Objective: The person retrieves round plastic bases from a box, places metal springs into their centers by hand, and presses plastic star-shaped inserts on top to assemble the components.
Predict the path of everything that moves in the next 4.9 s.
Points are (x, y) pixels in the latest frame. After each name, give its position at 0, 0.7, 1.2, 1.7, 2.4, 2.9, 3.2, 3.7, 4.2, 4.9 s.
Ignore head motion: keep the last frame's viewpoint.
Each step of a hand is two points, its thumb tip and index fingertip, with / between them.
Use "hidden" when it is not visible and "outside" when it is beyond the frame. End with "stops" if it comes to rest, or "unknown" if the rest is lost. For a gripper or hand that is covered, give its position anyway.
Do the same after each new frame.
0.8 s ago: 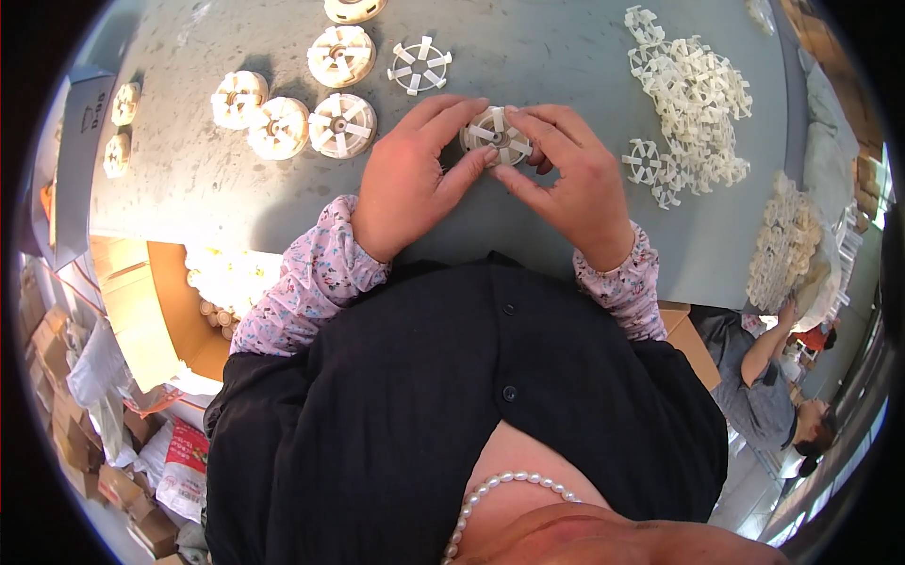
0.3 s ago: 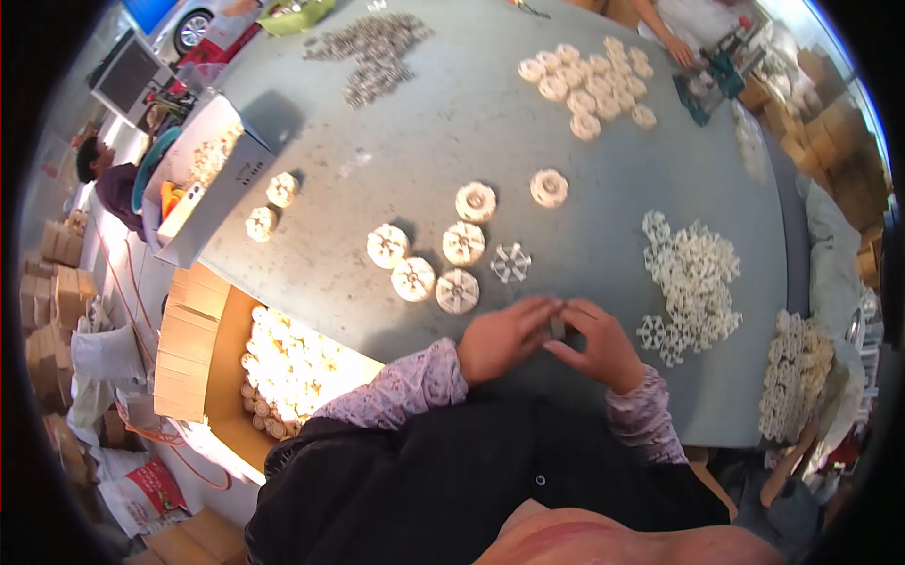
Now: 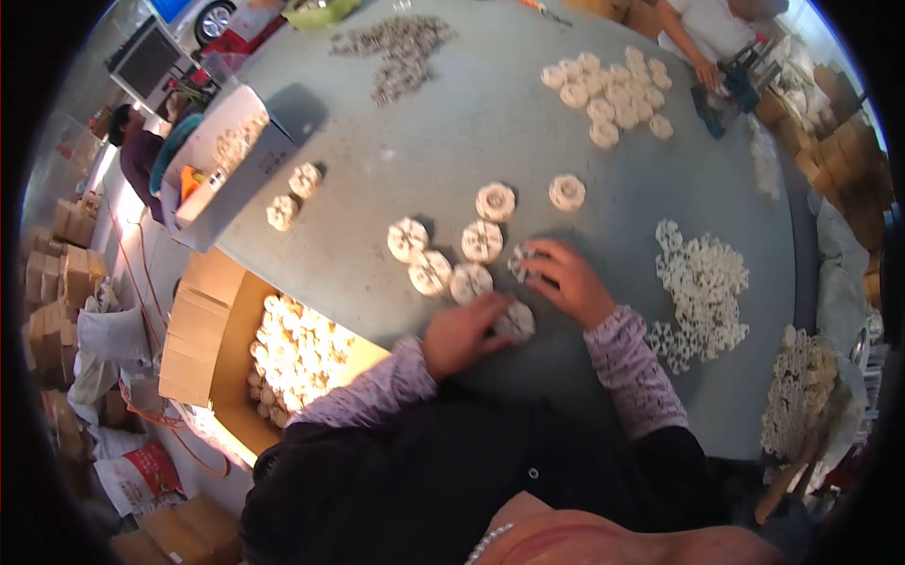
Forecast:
round plastic base with star insert: (513, 321) (445, 247) stops
round cream plastic base: (495, 202) (537, 226) (537, 310) (538, 312) (529, 323) (486, 294) (486, 294) (482, 287) (442, 268) (442, 268)
round cream plastic base: (567, 192) (567, 192) (567, 192) (567, 192) (567, 192) (567, 192) (567, 192) (566, 188) (553, 265) (553, 280)
white star-shaped insert: (523, 263) (582, 306) (587, 312) (573, 308) (531, 321) (486, 292) (486, 292) (482, 285) (443, 267) (443, 267)
white star-shaped insert: (660, 338) (660, 338) (660, 338) (660, 338) (660, 338) (608, 328) (602, 271) (570, 185) (609, 274) (554, 277)
left hand: (509, 341)/(509, 300) (538, 246)/(523, 214) (532, 336)/(533, 287) (533, 326)/(538, 295) (524, 342)/(539, 302) (469, 321)/(465, 299) (482, 348)/(483, 340) (489, 310)/(493, 271) (548, 305)/(540, 243) (551, 292)/(548, 258)
right hand: (533, 282)/(523, 262) (593, 328)/(598, 291) (591, 335)/(591, 296) (572, 329)/(578, 291) (545, 351)/(552, 305) (598, 343)/(606, 305) (591, 284)/(605, 249) (561, 195)/(569, 170) (601, 288)/(614, 251) (557, 301)/(563, 264)

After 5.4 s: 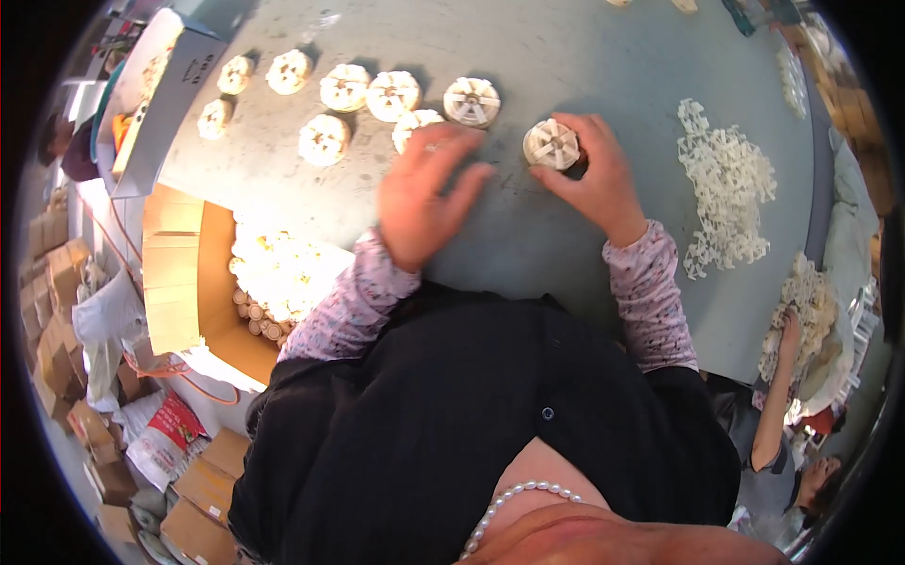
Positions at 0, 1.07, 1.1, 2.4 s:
round plastic base with star insert: (393, 95) (355, 83) (342, 86) (226, 66)
round cream plastic base: (552, 145) (466, 66) (463, 65) (471, 144)
white star-shaped insert: (552, 143) (441, 67) (437, 67) (436, 149)
round plastic base with star insert: (288, 71) (271, 68) (260, 72) hidden
round plastic base with star insert: (345, 88) (295, 85) (282, 89) hidden
left hand: (483, 175)/(472, 134) (340, 89)/(323, 60) (324, 91)/(307, 65) (250, 66)/(242, 67)
right hand: (533, 172)/(552, 117) (453, 76)/(471, 53) (446, 76)/(467, 51) (462, 171)/(474, 110)

